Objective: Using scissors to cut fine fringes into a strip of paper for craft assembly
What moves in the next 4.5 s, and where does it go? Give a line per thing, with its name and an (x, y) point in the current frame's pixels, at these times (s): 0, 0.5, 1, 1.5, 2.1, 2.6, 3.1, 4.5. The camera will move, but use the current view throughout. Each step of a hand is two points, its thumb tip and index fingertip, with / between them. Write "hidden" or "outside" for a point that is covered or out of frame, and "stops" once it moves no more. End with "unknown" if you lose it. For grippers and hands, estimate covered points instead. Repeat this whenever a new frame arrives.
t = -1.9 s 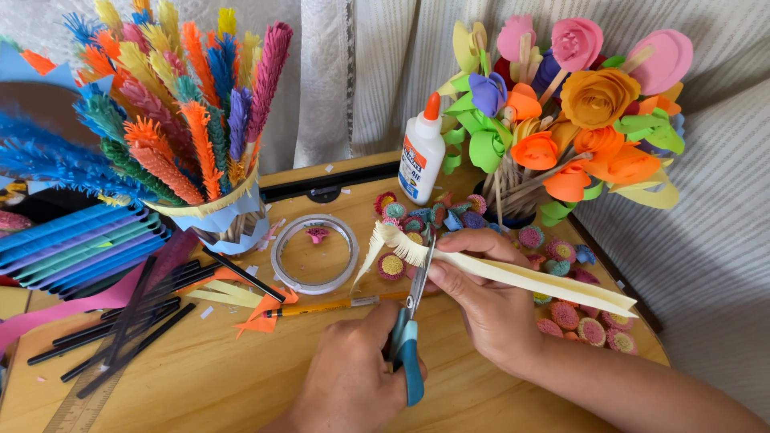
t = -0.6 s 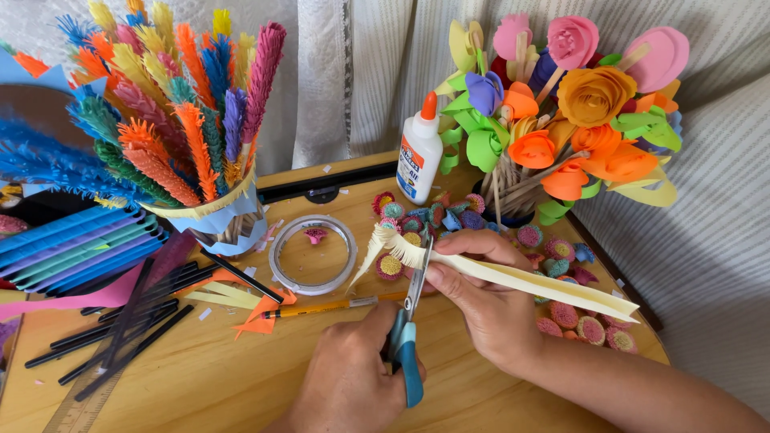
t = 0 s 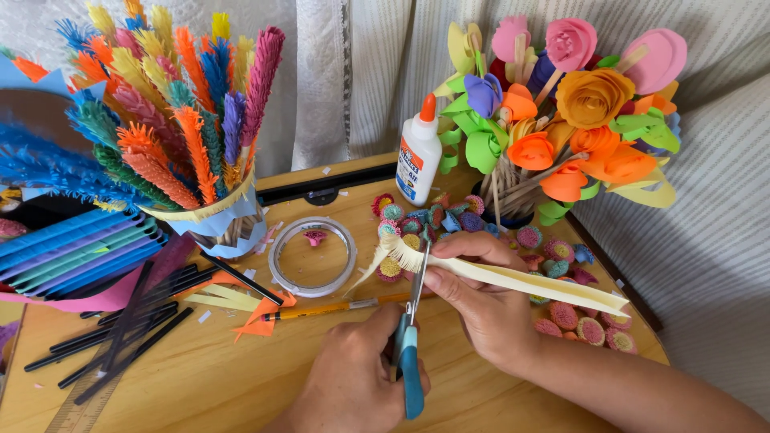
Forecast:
pale yellow fringed paper strip: (467, 269) (465, 268) (463, 267) (461, 266) (457, 271) (456, 267) stops

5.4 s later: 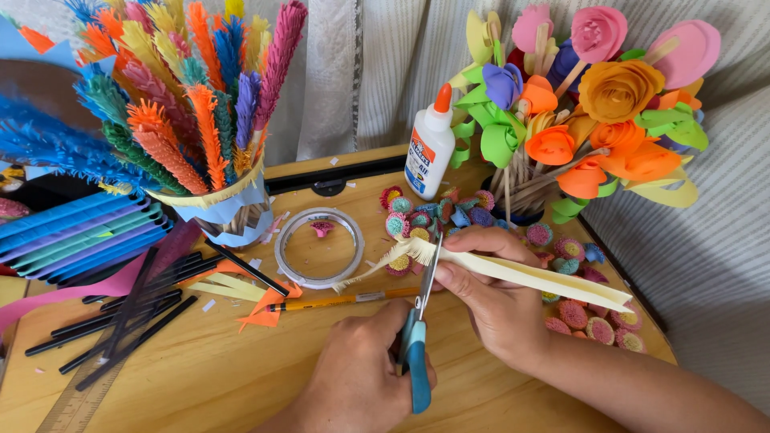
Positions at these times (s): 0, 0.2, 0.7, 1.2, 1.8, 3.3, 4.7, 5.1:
pale yellow fringed paper strip: (463, 259) (464, 258) (462, 258) (460, 258) (457, 259) (451, 254) (446, 255) (445, 254)

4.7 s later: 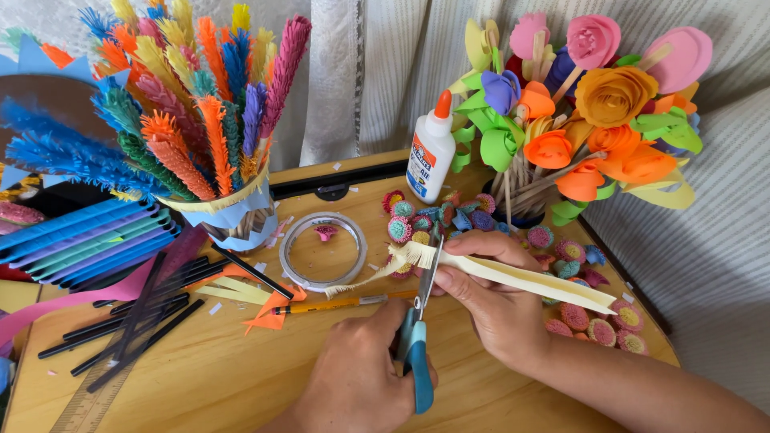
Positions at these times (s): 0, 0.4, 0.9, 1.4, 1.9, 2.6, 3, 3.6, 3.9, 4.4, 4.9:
teal-handled scissors: (417, 319) (416, 318) (415, 315) (363, 365) (361, 408) stops
pale yellow fringed paper strip: (448, 259) (446, 258) (446, 249) (462, 241) (438, 308) (433, 286) (438, 271) (380, 327) (363, 333) (348, 338) (364, 329)
left hand: (429, 370)/(402, 348) (426, 367)/(401, 348) (422, 361)/(404, 353) (329, 411)/(320, 394) (352, 331)/(353, 300) (366, 370)/(377, 339) (350, 377)/(364, 365) (372, 338)/(370, 306) (349, 338)/(359, 336) (340, 338)/(352, 336) (351, 335)/(355, 331)
right hand: (442, 274)/(451, 254) (442, 274)/(451, 253) (447, 264)/(450, 245) (463, 247)/(460, 233) (446, 311)/(442, 301) (443, 282)/(438, 274) (454, 262)/(449, 256) (403, 329)/(396, 312) (409, 322)/(397, 302) (494, 396)/(401, 321) (395, 330)/(384, 326)

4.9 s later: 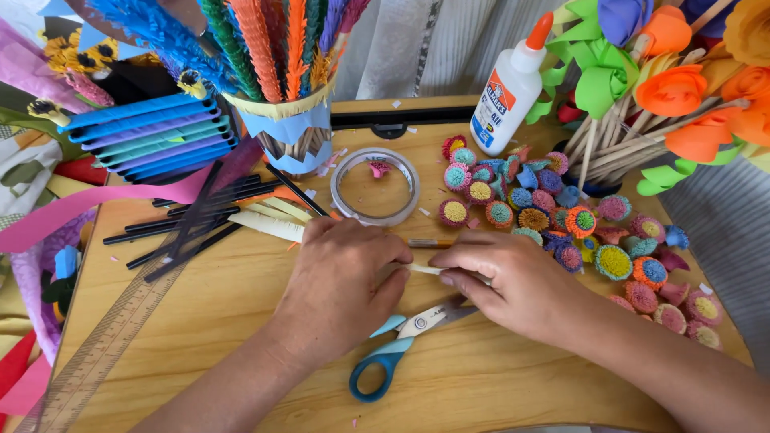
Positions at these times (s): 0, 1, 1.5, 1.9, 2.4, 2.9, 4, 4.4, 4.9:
pale yellow fringed paper strip: (411, 267) (418, 280) (413, 274) (417, 281) (411, 286) (421, 288) (426, 289) (415, 276) (408, 289)
left hand: (398, 270)/(403, 267) (413, 273)/(403, 276) (384, 250)/(380, 266) (407, 277)/(398, 277) (386, 281)/(382, 290) (413, 277)/(399, 281) (386, 276)/(396, 285) (398, 278)/(387, 275) (433, 302)/(431, 309)
right hand: (444, 274)/(431, 268) (434, 279)/(427, 275) (449, 274)/(436, 272) (442, 283)/(438, 281) (444, 280)/(439, 283) (434, 287)/(432, 285) (458, 291)/(443, 285) (474, 271)/(462, 277) (481, 360)/(458, 256)

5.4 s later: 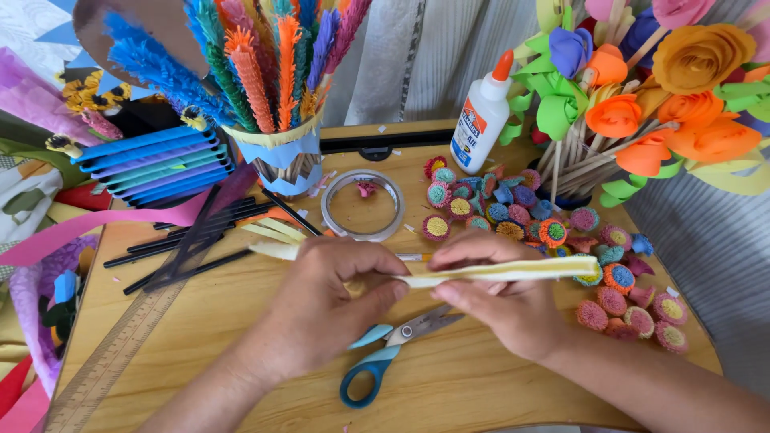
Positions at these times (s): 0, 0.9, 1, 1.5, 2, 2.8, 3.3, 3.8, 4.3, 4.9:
teal-handled scissors: (392, 343) (386, 349) (396, 343) (428, 302) (446, 279) (442, 278) stops
pale yellow fringed paper strip: (411, 280) (469, 219) (479, 208) (492, 202) (489, 202) (474, 223) stops
left hand: (409, 284)/(405, 293) (347, 372)/(355, 343) (366, 383)/(356, 348) (417, 348)/(425, 315) (469, 323)/(426, 306) (443, 321)/(426, 299) (430, 323)/(427, 299) (422, 325)/(426, 301) (432, 328)/(426, 304) (422, 331)/(426, 307)
right hand: (439, 290)/(436, 263) (487, 224)/(479, 211) (499, 214)/(489, 197) (509, 206)/(496, 191) (495, 213)/(495, 194) (479, 229)/(484, 216) stops

